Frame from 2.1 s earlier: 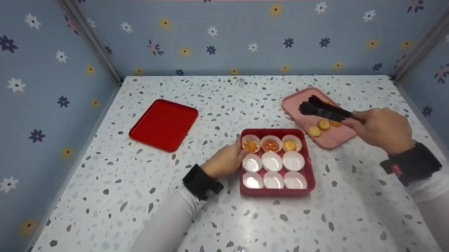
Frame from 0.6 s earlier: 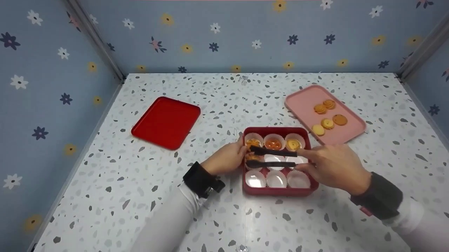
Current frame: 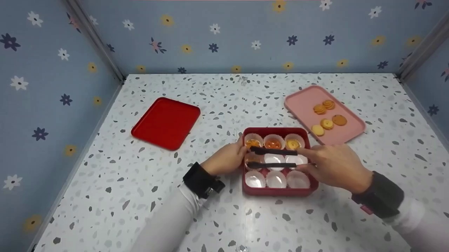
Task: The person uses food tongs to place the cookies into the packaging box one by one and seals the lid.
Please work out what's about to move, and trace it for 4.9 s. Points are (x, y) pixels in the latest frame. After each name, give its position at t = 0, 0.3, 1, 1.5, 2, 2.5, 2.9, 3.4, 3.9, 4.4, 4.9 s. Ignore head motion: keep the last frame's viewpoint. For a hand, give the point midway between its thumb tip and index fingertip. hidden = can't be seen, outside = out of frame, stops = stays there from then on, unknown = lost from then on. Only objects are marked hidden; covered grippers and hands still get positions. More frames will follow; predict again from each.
black food tongs: (284, 159) (300, 141) (349, 112) (344, 115) (342, 116) (341, 116) (343, 114) (331, 127) (312, 157) (306, 161) (314, 149)
golden swirl cookie: (320, 109) (320, 109) (320, 109) hidden hidden hidden hidden hidden (277, 153) (274, 159) (273, 163)
right hand: (291, 157) (309, 141) (352, 114) (347, 118) (344, 119) (345, 118) (348, 116) (340, 130) (319, 157) (313, 162) (321, 150)

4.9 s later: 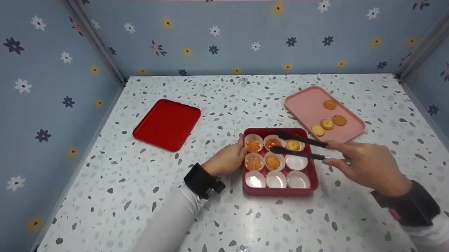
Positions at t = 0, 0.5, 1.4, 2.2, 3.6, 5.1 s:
black food tongs: (314, 149) (357, 113) (354, 114) (348, 111) (342, 120) (325, 161)
brown swirl cookie: (329, 104) hidden hidden hidden (308, 109) (293, 157)
right hand: (320, 150) (362, 118) (354, 117) (349, 115) (350, 124) (335, 163)

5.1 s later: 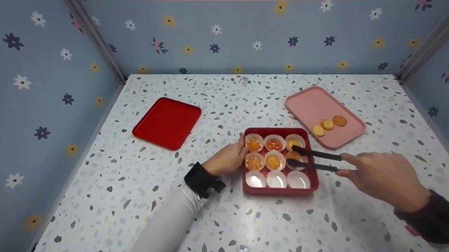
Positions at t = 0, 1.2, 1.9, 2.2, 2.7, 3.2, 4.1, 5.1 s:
black food tongs: (326, 162) (342, 142) (358, 127) (351, 121) (335, 113) (342, 115) (343, 114) (345, 109)
plain pale yellow cookie: (319, 131) (319, 131) (319, 131) (319, 131) (319, 131) (315, 127) (312, 122) (307, 115)
right hand: (336, 164) (352, 143) (368, 126) (361, 118) (343, 107) (347, 109) (349, 111) (355, 107)

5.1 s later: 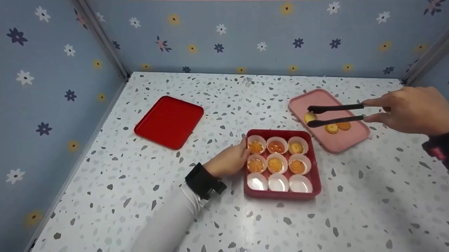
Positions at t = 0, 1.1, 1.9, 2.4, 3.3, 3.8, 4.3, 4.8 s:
black food tongs: (350, 113) (290, 167) (283, 170) (322, 126) (361, 135) (361, 136) (361, 136) (365, 130)
plain pale yellow cookie: (311, 118) (259, 180) (256, 184) stops
right hand: (361, 111) (296, 162) (290, 164) (333, 125) (368, 137) (365, 138) (367, 137) (372, 133)

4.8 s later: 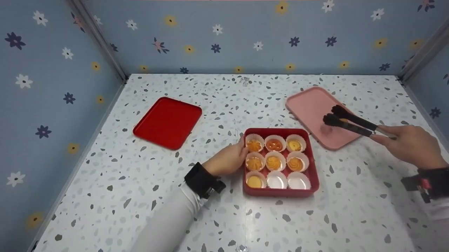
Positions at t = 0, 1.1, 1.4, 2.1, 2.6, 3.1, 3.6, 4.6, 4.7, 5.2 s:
black food tongs: (362, 126) (318, 169) (314, 171) (308, 176) (306, 174) (324, 158) (369, 124) stops
right hand: (369, 130) (326, 166) (322, 168) (316, 171) (316, 169) (332, 155) (375, 127) (373, 133) (373, 132) (374, 128)

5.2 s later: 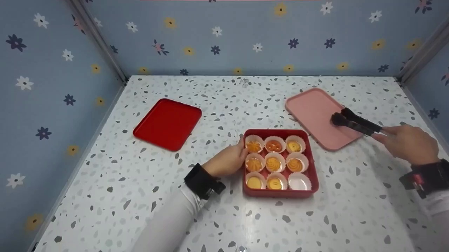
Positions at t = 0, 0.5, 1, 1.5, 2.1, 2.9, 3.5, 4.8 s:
black food tongs: (367, 127) (367, 125) (345, 152) (334, 172) (328, 174) (356, 114) (378, 114) (375, 123)
flat round brown cookie: hidden hidden (303, 151) (299, 178) (295, 183) stops
right hand: (373, 129) (373, 125) (356, 150) (343, 167) (336, 169) (366, 117) (381, 118) (369, 113)

